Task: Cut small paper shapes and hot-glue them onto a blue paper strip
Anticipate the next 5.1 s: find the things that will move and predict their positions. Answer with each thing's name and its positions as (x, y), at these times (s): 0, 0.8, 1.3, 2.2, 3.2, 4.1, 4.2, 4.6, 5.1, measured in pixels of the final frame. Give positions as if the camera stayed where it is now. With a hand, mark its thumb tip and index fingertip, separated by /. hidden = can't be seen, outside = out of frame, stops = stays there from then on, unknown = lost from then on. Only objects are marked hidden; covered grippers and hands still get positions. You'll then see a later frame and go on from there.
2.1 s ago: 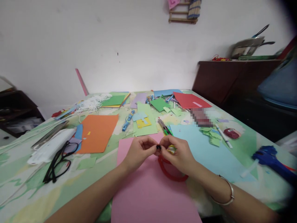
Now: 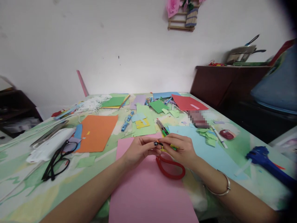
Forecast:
decorated blue paper strip: (128, 121) (128, 121) (128, 121) hidden (162, 118) (157, 116) (157, 116) (157, 117) (160, 121)
small orange paper piece: (158, 141) (157, 143) (159, 145) (159, 140) (162, 133) (162, 137) stops
right hand: (164, 143)/(157, 141) (160, 143)/(157, 143) (159, 143)/(159, 144) (162, 140)/(161, 142) (164, 138)/(164, 140) (165, 139)/(166, 142) (165, 139)/(166, 142) (165, 139)/(167, 143) (164, 139)/(164, 141)

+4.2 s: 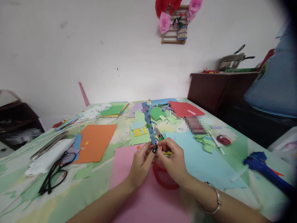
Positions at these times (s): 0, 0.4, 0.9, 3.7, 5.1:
decorated blue paper strip: (149, 126) (150, 127) (153, 130) (147, 146) (147, 146)
blue hot glue gun: (261, 165) (261, 165) (261, 165) (242, 170) (214, 184)
small orange paper piece: (156, 146) (156, 147) (155, 146) (160, 169) (160, 173)
left hand: (157, 150)/(160, 145) (156, 149)/(159, 145) (157, 148)/(159, 147) (154, 171)/(160, 177) (156, 170)/(156, 180)
right hand: (160, 148)/(160, 151) (159, 147)/(161, 152) (159, 147)/(159, 150) (233, 183)/(226, 185) (205, 197)/(209, 215)

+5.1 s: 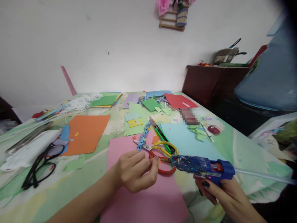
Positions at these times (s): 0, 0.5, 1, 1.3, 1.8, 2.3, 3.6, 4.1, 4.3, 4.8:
blue hot glue gun: (204, 168) (205, 168) (204, 168) (207, 168) (206, 169) (206, 168) (246, 145) (246, 150) stops
small orange paper piece: (159, 160) (160, 160) (159, 160) (160, 160) (159, 161) (159, 161) (137, 127) (138, 129) (136, 128) (135, 130)
left hand: (154, 157)/(155, 166) (155, 158)/(155, 167) (155, 157)/(155, 166) (154, 156)/(155, 167) (154, 157)/(155, 166) (153, 157)/(153, 169) (135, 130)/(134, 133) (137, 131)/(134, 134) (136, 130)/(133, 133) (134, 130)/(133, 133)
right hand: (200, 178)/(202, 193) (201, 179)/(202, 192) (200, 179)/(201, 193) (201, 179)/(205, 193) (201, 180)/(204, 195) (200, 179)/(202, 192) (243, 153)/(247, 150) (170, 138)/(168, 140) (149, 136)/(150, 139) (141, 129)/(142, 132)

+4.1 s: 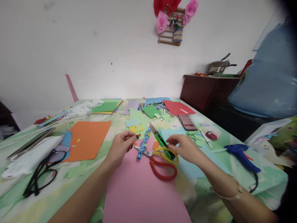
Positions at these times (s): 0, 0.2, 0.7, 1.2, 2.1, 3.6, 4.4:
decorated blue paper strip: (144, 144) (144, 143) (142, 139) (146, 135) (150, 131) stops
small orange paper piece: (140, 135) (138, 134) (137, 135) (143, 138) (145, 143) (146, 143) hidden
left hand: (139, 136)/(136, 139) (138, 136)/(135, 138) (136, 136)/(135, 138) (143, 139)/(142, 140) (146, 144)/(142, 146) (146, 144)/(144, 147) (145, 144)/(144, 142)
right hand: (170, 144)/(168, 145) (150, 141)/(151, 145) (142, 135)/(143, 138) (148, 132)/(148, 135) (150, 129)/(150, 132) stops

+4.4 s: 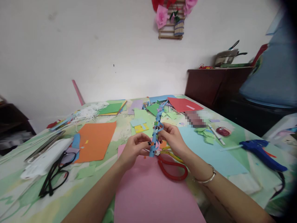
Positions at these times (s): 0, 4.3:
decorated blue paper strip: (156, 131) (132, 121)
left hand: (152, 143)/(150, 142) (132, 134)/(127, 129)
right hand: (156, 129)/(156, 132) (212, 115)/(211, 122)

